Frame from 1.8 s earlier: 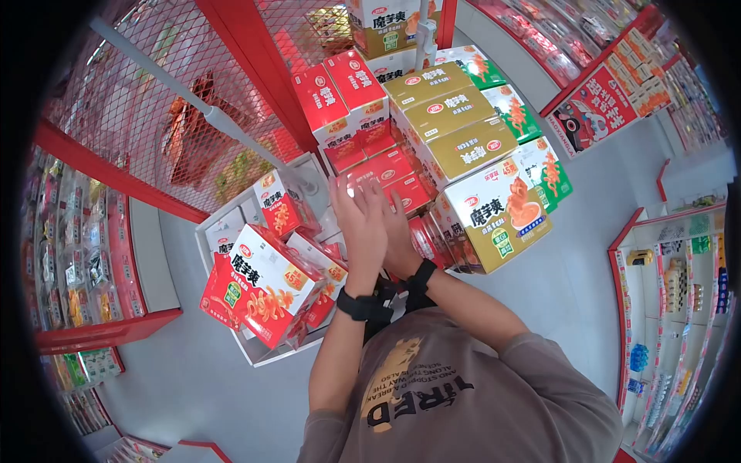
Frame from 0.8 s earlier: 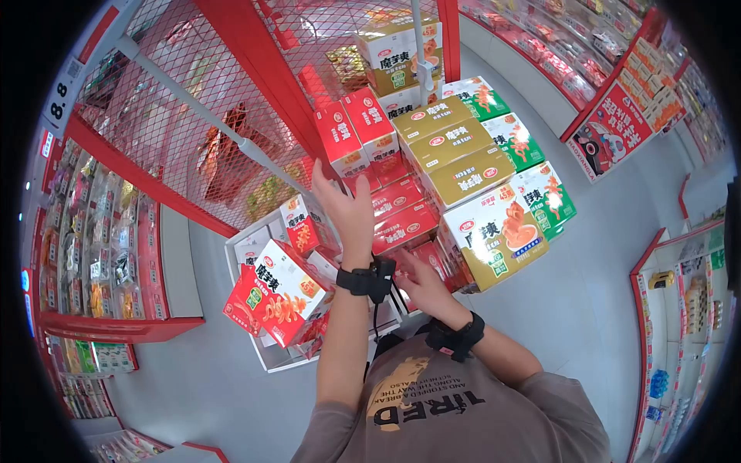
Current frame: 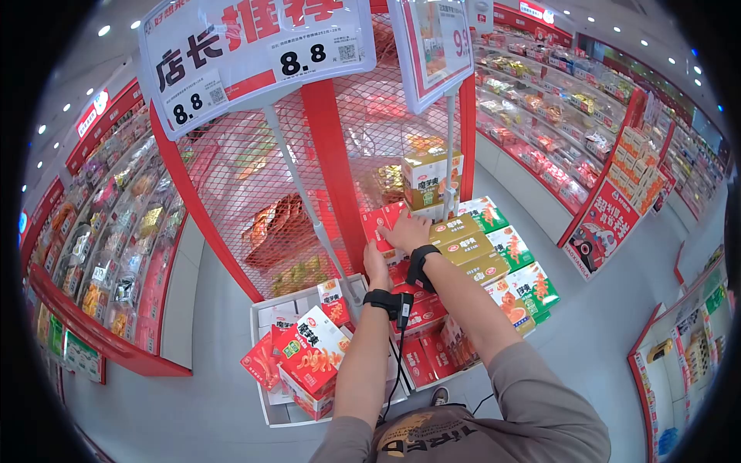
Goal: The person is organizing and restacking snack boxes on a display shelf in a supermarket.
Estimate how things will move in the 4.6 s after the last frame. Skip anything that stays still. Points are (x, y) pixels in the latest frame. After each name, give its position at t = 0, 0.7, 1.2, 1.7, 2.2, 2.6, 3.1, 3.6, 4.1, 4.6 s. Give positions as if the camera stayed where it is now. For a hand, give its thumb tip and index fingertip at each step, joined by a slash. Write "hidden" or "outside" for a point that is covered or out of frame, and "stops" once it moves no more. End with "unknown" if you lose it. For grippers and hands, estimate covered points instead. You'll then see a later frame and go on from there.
pair of red snack boxes: (386, 227) (378, 267) (278, 312) (269, 293) (293, 291) stops
left hand: (370, 240)/(378, 238) (379, 292)/(382, 282) (238, 348)/(264, 328) (236, 299)/(260, 299) (259, 294)/(264, 299) (240, 322)/(247, 314) (398, 314)/(383, 299) (392, 297)/(380, 291) (405, 307)/(382, 289) (408, 336)/(396, 286)
right hand: (379, 229)/(408, 214) (391, 271)/(399, 238) (276, 323)/(258, 277) (250, 287)/(250, 263) (283, 282)/(288, 262) (388, 313)/(402, 290) (411, 348)/(408, 316) (415, 346)/(411, 318) (406, 354)/(404, 328) (472, 351)/(473, 324)

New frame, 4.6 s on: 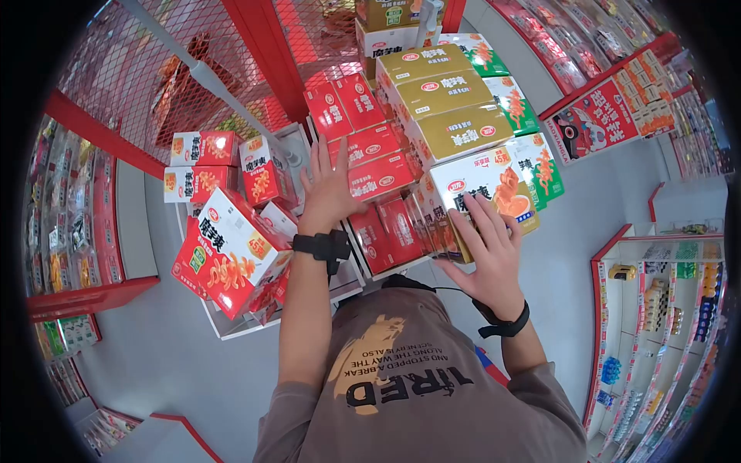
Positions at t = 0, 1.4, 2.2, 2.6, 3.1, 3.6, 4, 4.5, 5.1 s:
red snack box: (367, 147) (365, 149) (365, 146) (355, 146) (343, 156) stops
red snack box: (380, 177) (376, 184) (384, 179) (365, 186) (395, 271) (391, 271) (393, 272) (364, 215) (371, 218)
left hand: (360, 210)/(341, 140) (357, 213)/(350, 147) (378, 204)/(388, 134) (369, 209)/(361, 127) (374, 249)/(362, 183) (382, 259)/(366, 241) (381, 253)/(365, 244) (368, 260)/(368, 219) (452, 222)/(418, 183)
right hand: (453, 251)/(459, 214) (460, 236)/(464, 210) (459, 236)/(465, 211) (462, 238)/(468, 213) (422, 308)/(419, 299) (415, 300)/(418, 270) (422, 280)/(414, 271) (396, 274)/(399, 255) (523, 216)/(523, 207)

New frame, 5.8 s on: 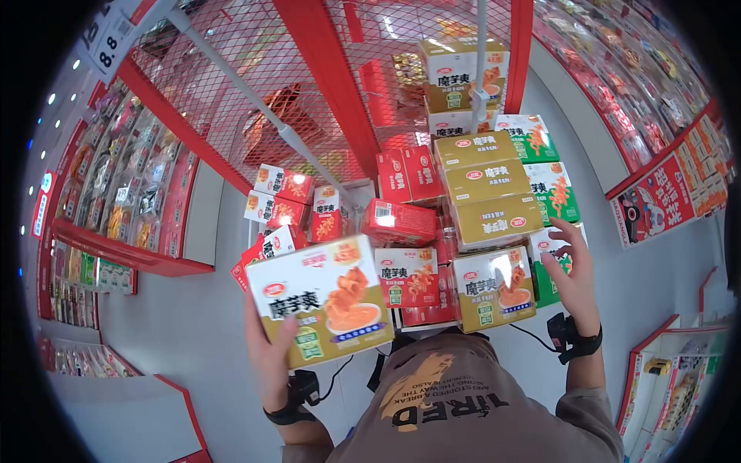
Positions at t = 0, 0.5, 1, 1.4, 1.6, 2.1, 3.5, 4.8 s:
gold and white snack box: (321, 301) (260, 257) stops
gold and white snack box: (497, 220) (497, 220) (496, 221) (494, 233) (429, 256) (386, 246) (403, 268) (388, 289)
gold and white snack box: (486, 182) (486, 182) (486, 182) (486, 182) (486, 182) (486, 182) (491, 183) (537, 141)
left hand: (284, 314)/(249, 279) (231, 268)/(240, 264) (379, 308)/(383, 277) (478, 271)/(446, 224) (404, 294)/(369, 248) (390, 278)/(386, 238) (396, 295)/(387, 253) (367, 306)/(338, 290)
right hand: (545, 256)/(552, 221) (540, 219)/(549, 203) (518, 211)/(521, 213) (516, 228)/(523, 213) (475, 266)/(478, 225) (414, 254)/(407, 227) (507, 206)/(513, 157) (484, 180)/(480, 136)

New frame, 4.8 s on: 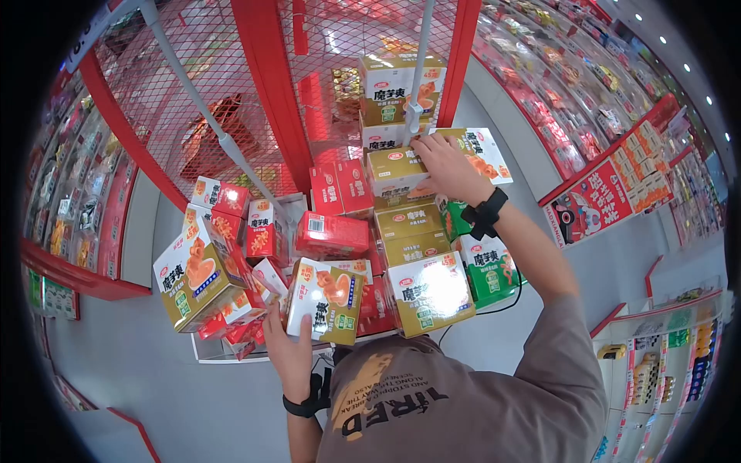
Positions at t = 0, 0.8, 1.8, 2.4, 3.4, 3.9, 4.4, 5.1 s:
gold and white snack box: (325, 301) (344, 300) stops
gold and white snack box: (402, 169) (502, 201) (515, 195) stops
gold and white snack box: (402, 89) (402, 89) (403, 85) (434, 66) (487, 147) (494, 143) stops
gold and white snack box: (391, 137) (391, 137) (391, 137) (383, 133) (408, 225) stops
gold and white snack box: hidden (393, 172) (393, 172) (393, 172) (393, 172) (395, 167) (373, 99) (487, 116)
left hand: (306, 318)/(277, 304) (361, 188)/(347, 168) (386, 137)/(358, 108) (374, 142)/(346, 116) (379, 184)/(358, 183) (389, 178)/(378, 156) (357, 107)/(325, 94) (511, 271)/(489, 211)
right hand: (415, 189)/(413, 147) (516, 226)/(517, 178) (437, 84)/(442, 49) (445, 86)/(450, 48) (496, 116)/(488, 113) (574, 157)/(561, 148) (590, 147)/(575, 138) (528, 185)/(463, 135)

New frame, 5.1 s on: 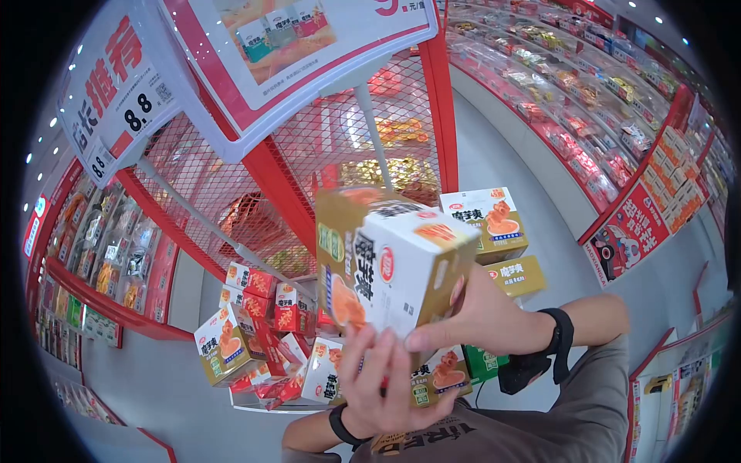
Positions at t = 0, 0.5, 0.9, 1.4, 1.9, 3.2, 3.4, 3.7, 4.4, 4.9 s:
gold and white snack box: (391, 264) (409, 333) (348, 232) (402, 226) (402, 228) (401, 240) (403, 240) (405, 233) (403, 230) (407, 240)
left hand: (448, 381)/(401, 345) (384, 364)/(361, 287) (341, 242)/(314, 214) (388, 236)/(374, 204) (386, 240)/(375, 207) (381, 246)/(381, 237) (379, 248)/(378, 236) (385, 244)/(386, 229) (384, 254)/(387, 229) (390, 261)/(387, 239)
right hand: (403, 342)/(392, 268) (420, 366)/(403, 279) (557, 270)/(541, 232) (584, 307)/(574, 291) (573, 287)/(563, 280) (519, 216)/(510, 224) (504, 214)/(502, 225) stops

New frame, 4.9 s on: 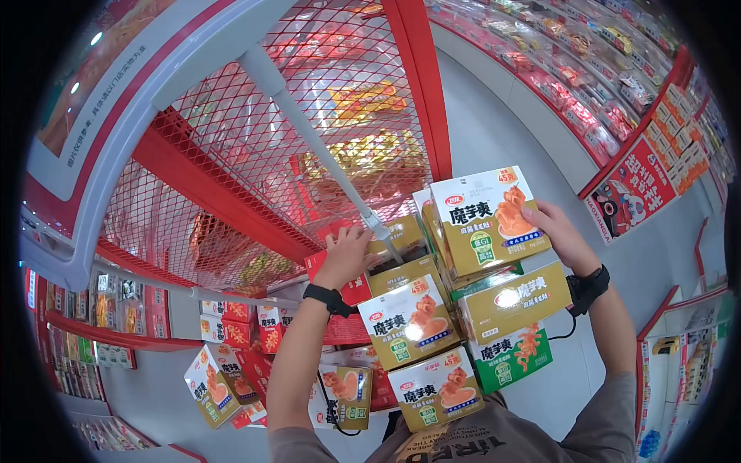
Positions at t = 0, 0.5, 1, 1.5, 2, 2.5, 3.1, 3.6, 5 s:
gold and white snack box: (393, 241) (394, 237) (385, 216) (380, 218) (393, 233) (394, 236) (396, 240) (396, 244) hidden
left hand: (377, 260)/(370, 233) (374, 259)/(370, 232) (358, 242)/(357, 205) (357, 245)/(357, 208) (372, 260)/(371, 230) (371, 261)/(373, 233) (372, 265)/(376, 235) (372, 265)/(372, 241) (357, 257)/(365, 237)

